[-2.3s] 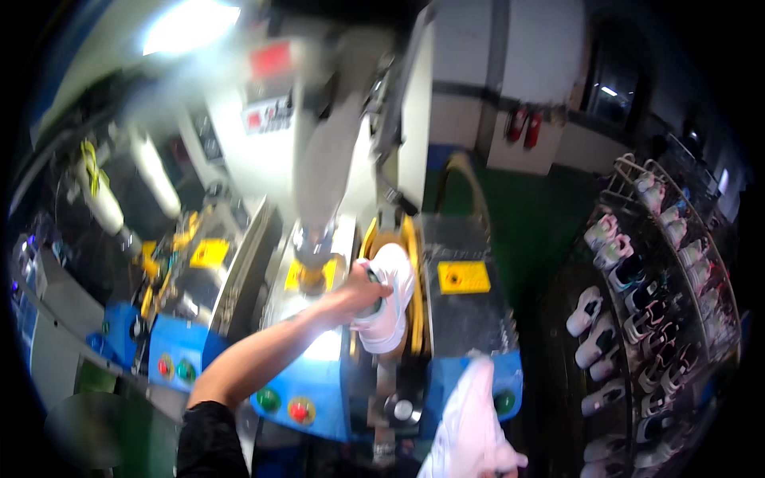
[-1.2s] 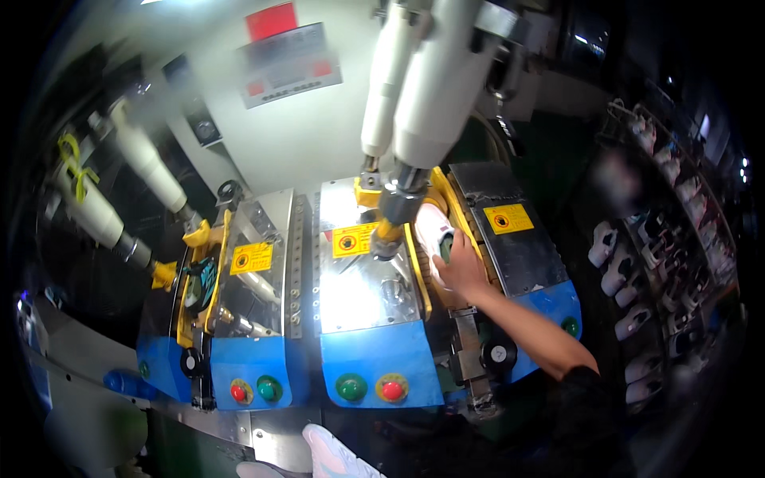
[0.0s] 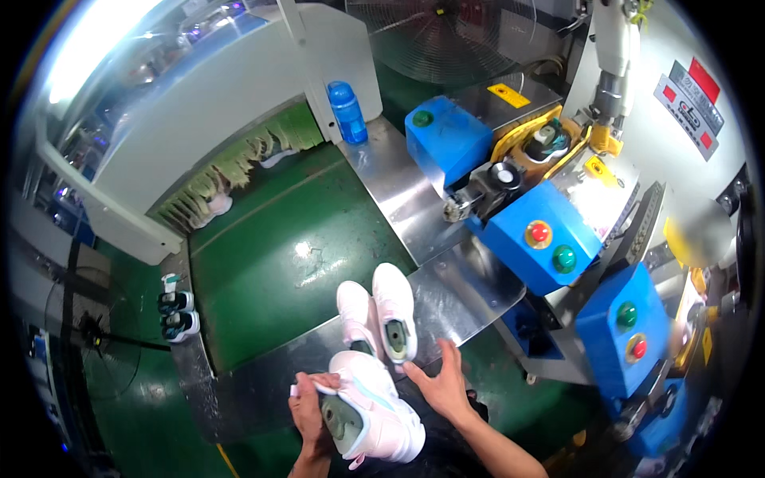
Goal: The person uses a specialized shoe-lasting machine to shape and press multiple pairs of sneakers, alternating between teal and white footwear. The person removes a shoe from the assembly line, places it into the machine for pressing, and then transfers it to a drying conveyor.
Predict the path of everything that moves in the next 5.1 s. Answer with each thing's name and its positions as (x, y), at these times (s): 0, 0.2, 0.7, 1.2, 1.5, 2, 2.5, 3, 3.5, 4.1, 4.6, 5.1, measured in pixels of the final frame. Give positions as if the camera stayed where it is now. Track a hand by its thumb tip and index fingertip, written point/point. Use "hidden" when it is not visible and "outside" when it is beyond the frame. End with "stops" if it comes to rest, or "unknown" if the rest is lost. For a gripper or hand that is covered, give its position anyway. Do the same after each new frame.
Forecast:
pink and white sneaker: (371, 412) (317, 367) (304, 350) (339, 338) outside hidden hidden hidden hidden hidden hidden hidden
pair of pink and white sneakers: (378, 315) (385, 305) (382, 309) (384, 439) hidden hidden hidden hidden hidden hidden hidden hidden
black and teal sneaker: (277, 157) (277, 157) (277, 157) (277, 157) (277, 157) (277, 157) (277, 157) (277, 157) (300, 145) (300, 269) (355, 281) (569, 230)
left hand: (301, 376)/(328, 388) (265, 342)/(295, 361) (267, 299)/(283, 326) (274, 291)/(292, 309) outside unknown
right hand: (403, 370)/(434, 344) (377, 357)/(400, 334) (389, 354)/(408, 349) (369, 458)/(360, 462) outside unknown

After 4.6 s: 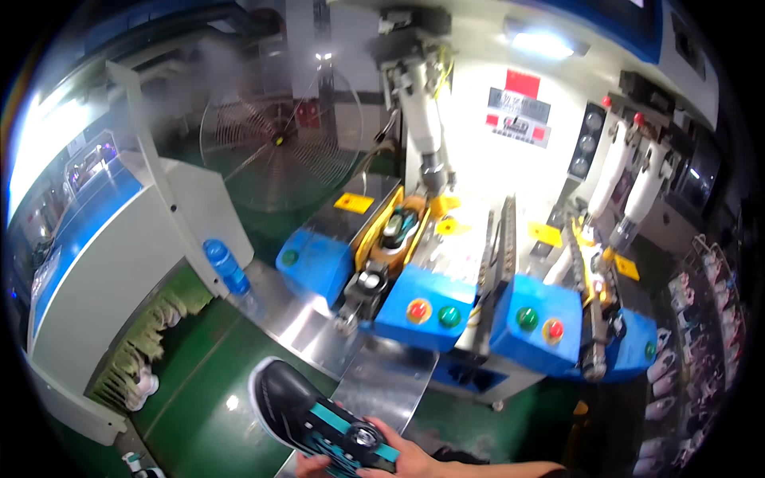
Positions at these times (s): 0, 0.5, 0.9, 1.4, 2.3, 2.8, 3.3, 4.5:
black and teal sneaker: (398, 228) (398, 228) (404, 225) (272, 312) (319, 367) (449, 462) outside outside
black and teal sneaker: (320, 421) (437, 308) (436, 286) (412, 228) (432, 222) (432, 222) hidden hidden
left hand: (318, 442)/(338, 436) (388, 259)/(369, 248) (397, 223)/(389, 221) (260, 357)/(252, 348) (296, 407)/(289, 405) outside/(453, 454) outside outside
right hand: (362, 473)/(373, 421) (466, 369)/(464, 354) (453, 334)/(462, 327) (412, 228)/(426, 222) (451, 355)/(459, 319) (456, 432)/(432, 457) outside outside

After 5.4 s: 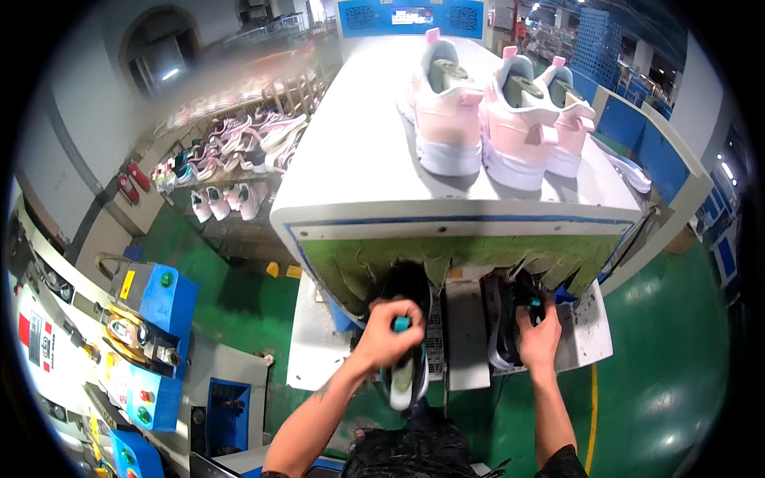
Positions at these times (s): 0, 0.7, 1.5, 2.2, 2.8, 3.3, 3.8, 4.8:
pink and white sneaker: (205, 254) (205, 254) (205, 254) (205, 254) (205, 254) (179, 305) (177, 388) (247, 466)
pink and white sneaker: hidden hidden hidden hidden (227, 343) (222, 266) (177, 296) (130, 306)
left hand: (414, 333)/(409, 331) outside outside outside (212, 396)/(198, 401) (185, 300)/(170, 305) (198, 421)/(201, 420) outside

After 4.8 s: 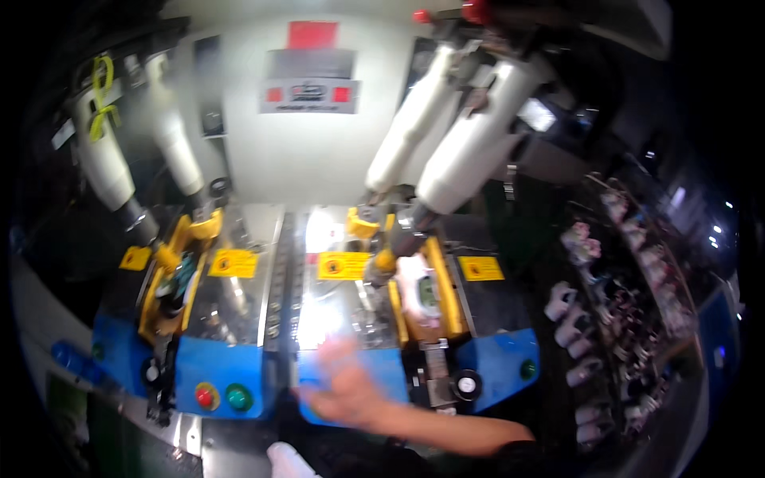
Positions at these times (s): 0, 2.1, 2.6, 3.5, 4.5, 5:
pink and white sneaker: (290, 462) outside stops
black and teal sneaker: (177, 284) (177, 284) (177, 284) (190, 275) (148, 425) (142, 440)
pink and white sneaker: hidden (140, 477) outside (236, 384) (219, 282) (198, 285)
left hand: outside outside outside (204, 281)/(199, 279) outside outside
right hand: (314, 387)/(319, 346) outside/(137, 460) outside (245, 442)/(272, 416) (211, 281)/(225, 265) (213, 364)/(202, 320)

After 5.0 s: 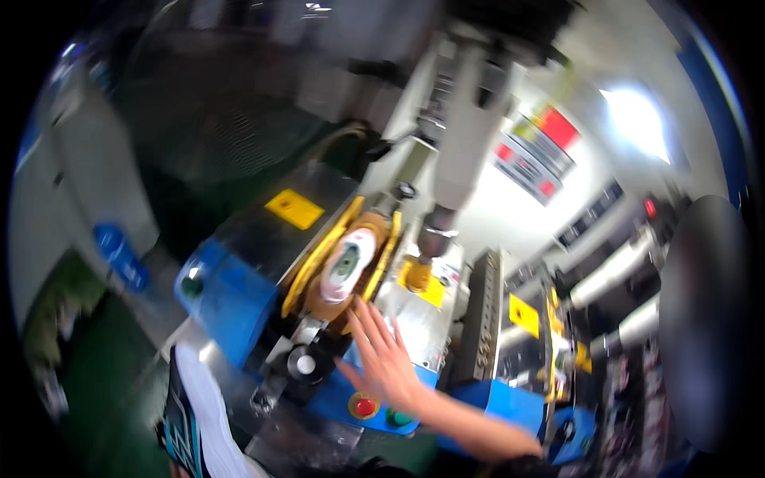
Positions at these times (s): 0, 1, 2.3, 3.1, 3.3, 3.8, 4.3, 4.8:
right hand: (347, 362)/(366, 316) outside outside unknown

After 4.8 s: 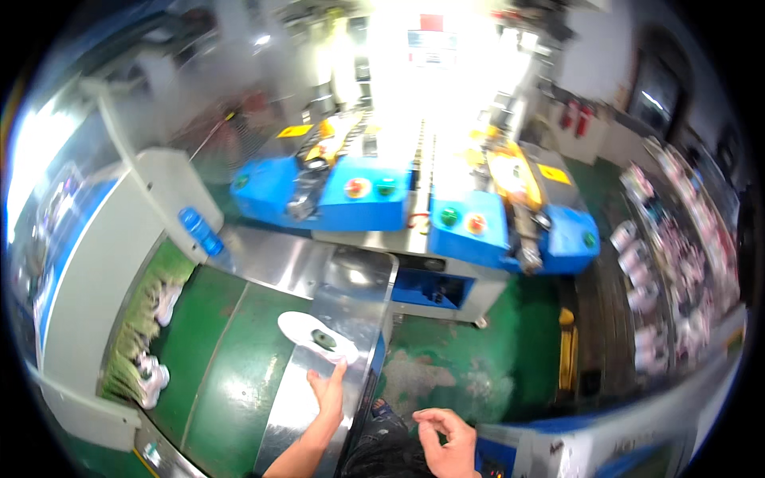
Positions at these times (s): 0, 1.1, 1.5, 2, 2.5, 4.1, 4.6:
pink and white sneaker: (512, 177) (512, 177) (512, 177) (512, 177) (512, 177) hidden (415, 332)
pink and white sneaker: (151, 380) (151, 380) (151, 384) (311, 358) (410, 293) (545, 173) (557, 162)
left hand: (349, 360)/(319, 365) (229, 453)/(212, 460) (220, 439)/(206, 438) (223, 410)/(210, 400) (393, 337)/(379, 327) (445, 356)/(432, 366) (412, 327)/(416, 332)
right hand: (426, 422)/(425, 415) (188, 388)/(184, 376) (159, 386)/(153, 365) (314, 370)/(326, 364) (457, 356)/(445, 313) (541, 175)/(551, 168) (556, 165)/(566, 157)

